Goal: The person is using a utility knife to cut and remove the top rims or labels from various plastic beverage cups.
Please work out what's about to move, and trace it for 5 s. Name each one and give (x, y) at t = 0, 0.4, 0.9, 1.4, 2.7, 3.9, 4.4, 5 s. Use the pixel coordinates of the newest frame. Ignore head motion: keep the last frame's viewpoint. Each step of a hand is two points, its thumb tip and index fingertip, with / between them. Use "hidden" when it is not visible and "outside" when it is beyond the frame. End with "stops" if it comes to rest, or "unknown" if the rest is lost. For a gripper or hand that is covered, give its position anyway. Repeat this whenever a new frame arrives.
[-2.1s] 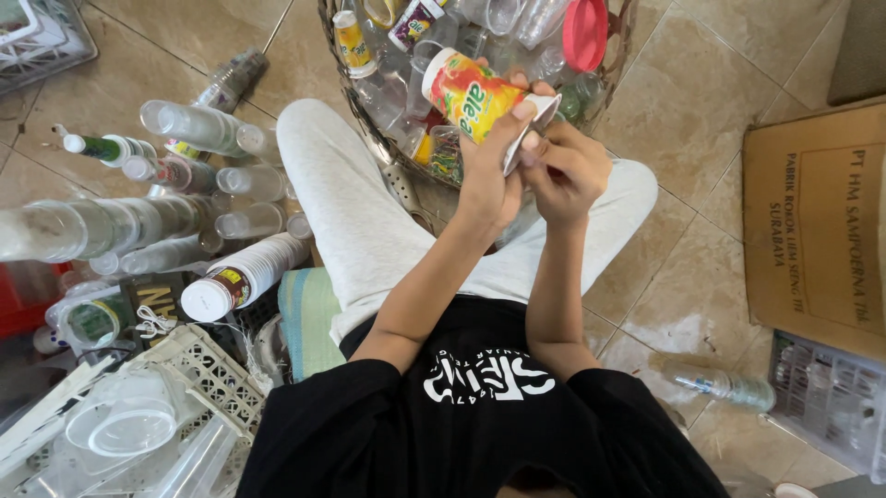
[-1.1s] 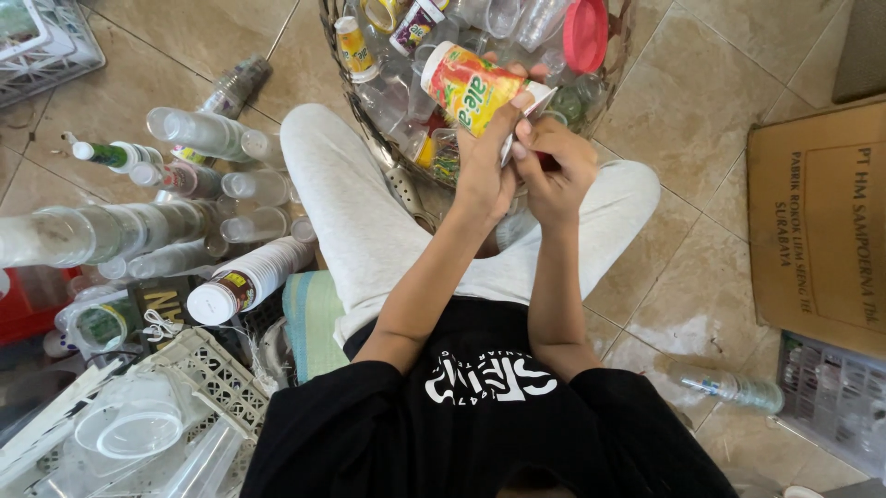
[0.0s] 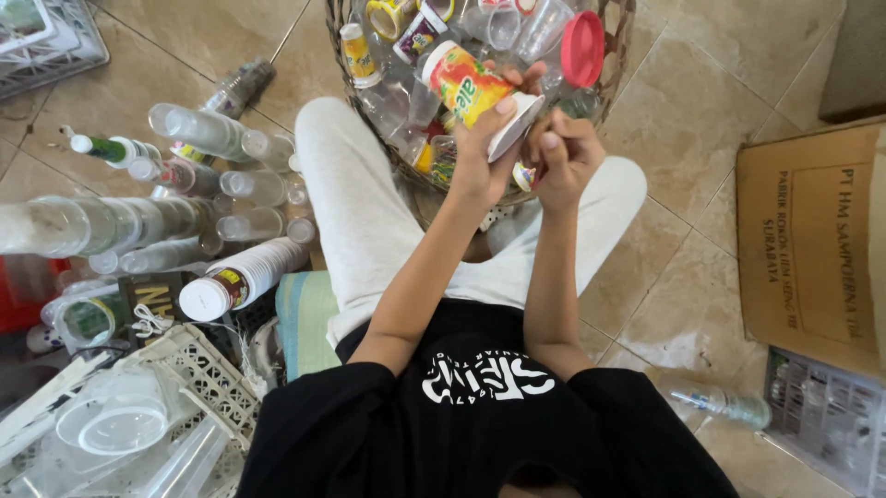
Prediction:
red and yellow Ale-Ale cup: (476, 94) (491, 77) (484, 74) (494, 84) (485, 86) (491, 86) (494, 84) (487, 85)
red utility knife: (556, 172) (559, 175) (537, 164) (543, 167) (535, 160) (543, 147) (551, 138) (543, 132)
left hand: (507, 103)/(504, 72) (514, 99)/(505, 55) (498, 84)/(518, 66) (522, 108)/(513, 98) (511, 98)/(498, 102) (514, 100)/(514, 95) (512, 101)/(510, 87) (507, 103)/(504, 85)
right hand: (548, 134)/(552, 126) (578, 142)/(584, 134) (499, 156)/(505, 145) (519, 142)/(518, 145) (497, 144)/(503, 151) (510, 133)/(517, 132) (522, 120)/(526, 111) (519, 113)/(522, 100)

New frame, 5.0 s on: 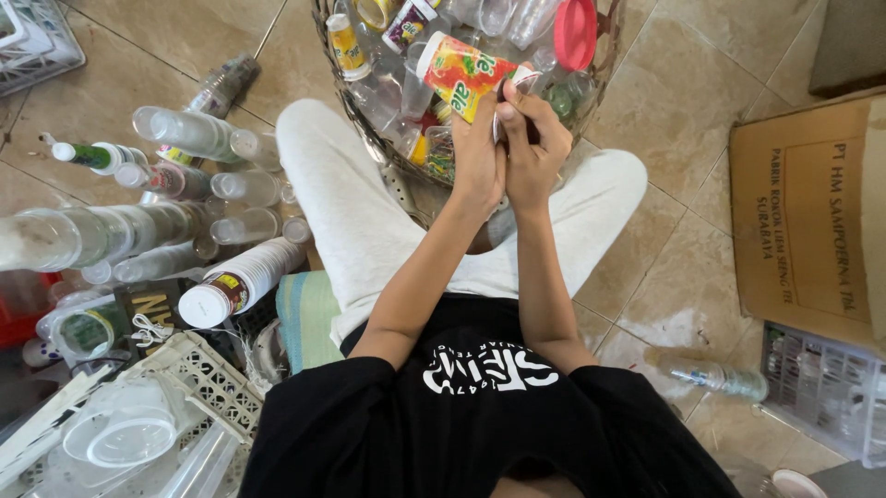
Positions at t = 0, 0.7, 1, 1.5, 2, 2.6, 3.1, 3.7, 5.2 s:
red and yellow Ale-Ale cup: (471, 80) (468, 77) (474, 78) (468, 87) (467, 88) (443, 82) (429, 64) (512, 55) (434, 81)
red utility knife: (529, 127) (537, 140) (526, 147) (528, 142) (532, 134) (508, 113) (475, 73) (557, 111) (561, 172)
left hand: (492, 98)/(488, 79) (473, 84)/(496, 62) (494, 85)/(501, 64) (492, 99)/(502, 86) (496, 92)/(502, 78) (458, 82)/(472, 77) (421, 59)/(442, 56) (535, 58)/(541, 69) (435, 86)/(444, 57)
right hand: (504, 108)/(506, 95) (506, 125)/(512, 126) (488, 130)/(497, 124) (494, 129)/(500, 123) (506, 114)/(509, 104) (479, 99)/(481, 83) (455, 70)/(462, 64) (534, 97)/(539, 99) (602, 139)/(596, 93)

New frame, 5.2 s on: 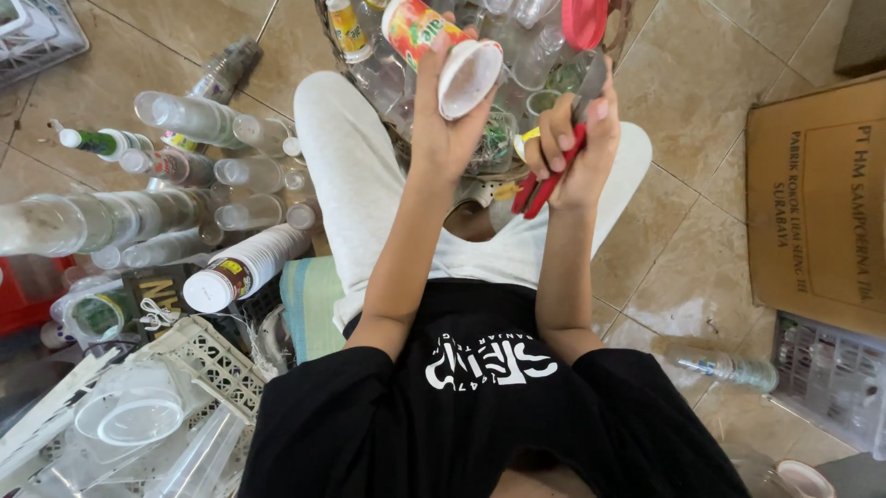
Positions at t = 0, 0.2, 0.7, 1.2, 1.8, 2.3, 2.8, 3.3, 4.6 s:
red and yellow Ale-Ale cup: (438, 48) (427, 53) (427, 59) (427, 49) (459, 64) (462, 61) (456, 74) (442, 77) (472, 114)
red utility knife: (565, 141) (572, 152) (581, 155) (565, 146) (561, 152) (564, 158) (547, 174) (557, 167) (587, 129)
left hand: (438, 53)/(447, 23) (423, 54)/(438, 29) (423, 58)/(435, 33) (419, 51)/(434, 19) (445, 70)/(472, 37) (447, 88)/(483, 35) (449, 117)/(458, 31) (466, 100)/(440, 25) (478, 143)/(512, 84)
right hand: (607, 106)/(602, 59) (620, 107)/(591, 149) (623, 102)/(601, 69) (554, 85)/(579, 48) (549, 122)/(568, 87) (532, 153)/(543, 126) (507, 181)/(513, 153) (517, 165)/(527, 137) (601, 91)/(615, 59)

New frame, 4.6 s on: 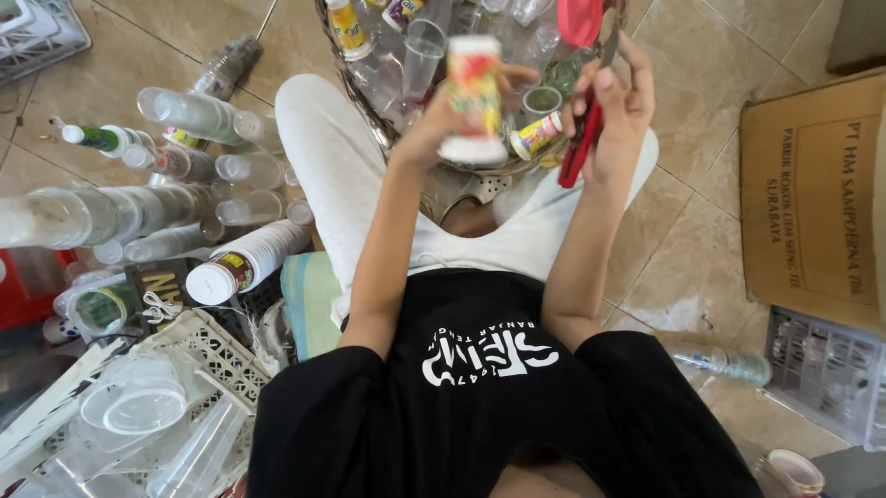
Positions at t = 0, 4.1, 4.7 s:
red and yellow Ale-Ale cup: (473, 100) (408, 94) (395, 103)
red utility knife: (590, 116) (429, 12) (412, 23)
left hand: (480, 129)/(515, 69) (437, 121)/(425, 74) (427, 128)/(411, 83)

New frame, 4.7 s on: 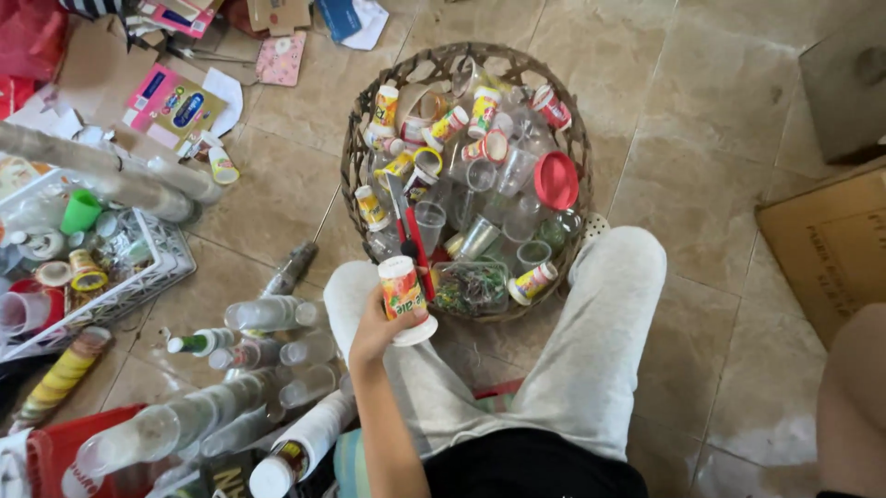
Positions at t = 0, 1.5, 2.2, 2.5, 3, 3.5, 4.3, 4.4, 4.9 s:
red and yellow Ale-Ale cup: (404, 297) (506, 285) (440, 221) (444, 222) (453, 223) (457, 219) (457, 226) (450, 226) (442, 231)
red utility knife: (411, 238) (535, 241) (516, 261) (490, 266) (490, 269) (490, 272) (488, 274) (485, 276) (479, 273)
left hand: (433, 314)/(418, 278) (513, 312)/(517, 273) (436, 226)/(447, 199) (427, 228)/(450, 201) (448, 226)/(466, 210) (450, 227)/(458, 206) (454, 236)/(467, 212) (444, 227)/(462, 209) (459, 221)/(449, 218)
right hand: outside (538, 232)/(507, 218) (545, 232)/(486, 251) (488, 269)/(492, 223) (484, 276)/(488, 238) (479, 272)/(472, 245) (478, 273)/(470, 250) (471, 277)/(462, 255) (461, 273)/(457, 253)

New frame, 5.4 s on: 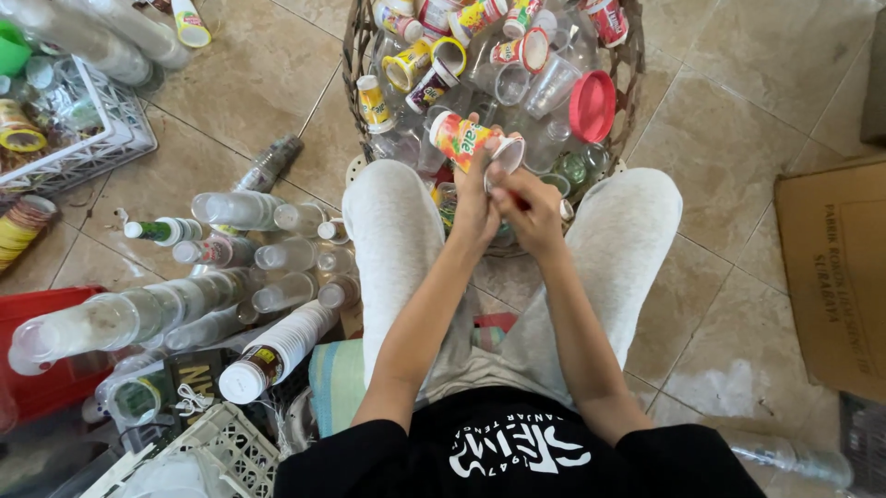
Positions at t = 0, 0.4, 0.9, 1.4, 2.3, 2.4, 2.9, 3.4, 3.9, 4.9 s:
red utility knife: (515, 198) (517, 192) (526, 191) (527, 191) (530, 186) (534, 185) stops
left hand: (490, 130)/(481, 129) (496, 135)/(479, 125) (511, 129)/(496, 125) (501, 144)/(480, 124) (469, 137)/(489, 118) (468, 135)/(488, 115) (466, 132)/(490, 121) (473, 132)/(487, 125) stops
right hand: (497, 189)/(497, 175) (501, 185)/(499, 173) (509, 187)/(513, 164) (510, 181)/(510, 162) (511, 190)/(529, 143) (516, 187)/(534, 140) (520, 190)/(534, 144) (523, 190)/(525, 152) (525, 191)/(525, 154) (526, 183)/(518, 151)

